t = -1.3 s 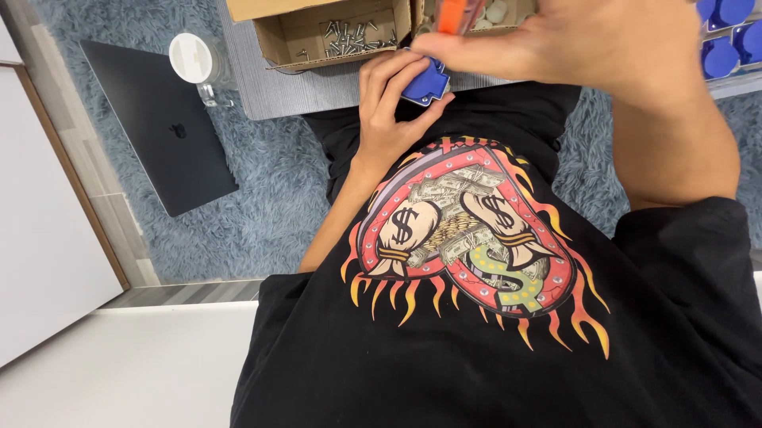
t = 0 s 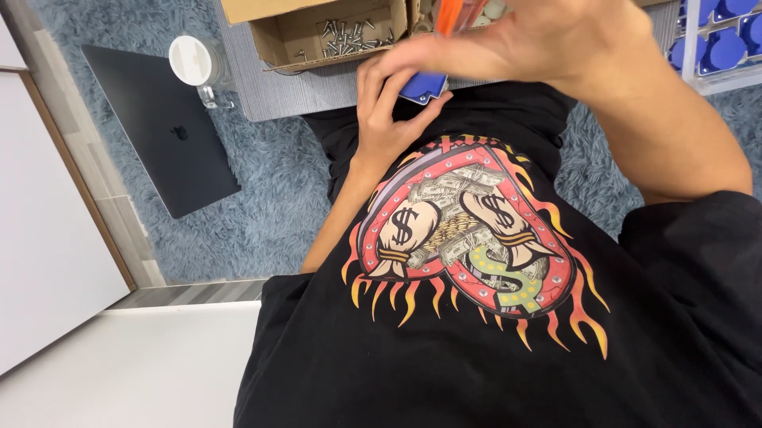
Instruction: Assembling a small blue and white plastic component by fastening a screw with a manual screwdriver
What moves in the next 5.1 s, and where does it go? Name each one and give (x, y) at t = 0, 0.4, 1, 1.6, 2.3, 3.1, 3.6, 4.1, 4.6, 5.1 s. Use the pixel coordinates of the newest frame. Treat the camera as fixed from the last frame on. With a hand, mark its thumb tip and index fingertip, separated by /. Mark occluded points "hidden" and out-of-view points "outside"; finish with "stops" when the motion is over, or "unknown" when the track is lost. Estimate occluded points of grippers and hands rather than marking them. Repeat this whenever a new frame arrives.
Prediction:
blue and white plastic socket component: (424, 86) (423, 81) (421, 81) (406, 97) (455, 105) (431, 118) (447, 114) (444, 115) (450, 107) (467, 119)
orange-handled screwdriver: hidden hidden (630, 35) (472, 121) hidden hidden hidden hidden hidden hidden
left hand: (446, 88)/(417, 64) (449, 90)/(422, 60) (448, 89)/(421, 62) (421, 114)/(394, 69) (441, 140)/(417, 75) (434, 127)/(429, 77) (465, 141)/(432, 87) (443, 133)/(430, 126) (453, 122)/(435, 116) (468, 143)/(454, 112)

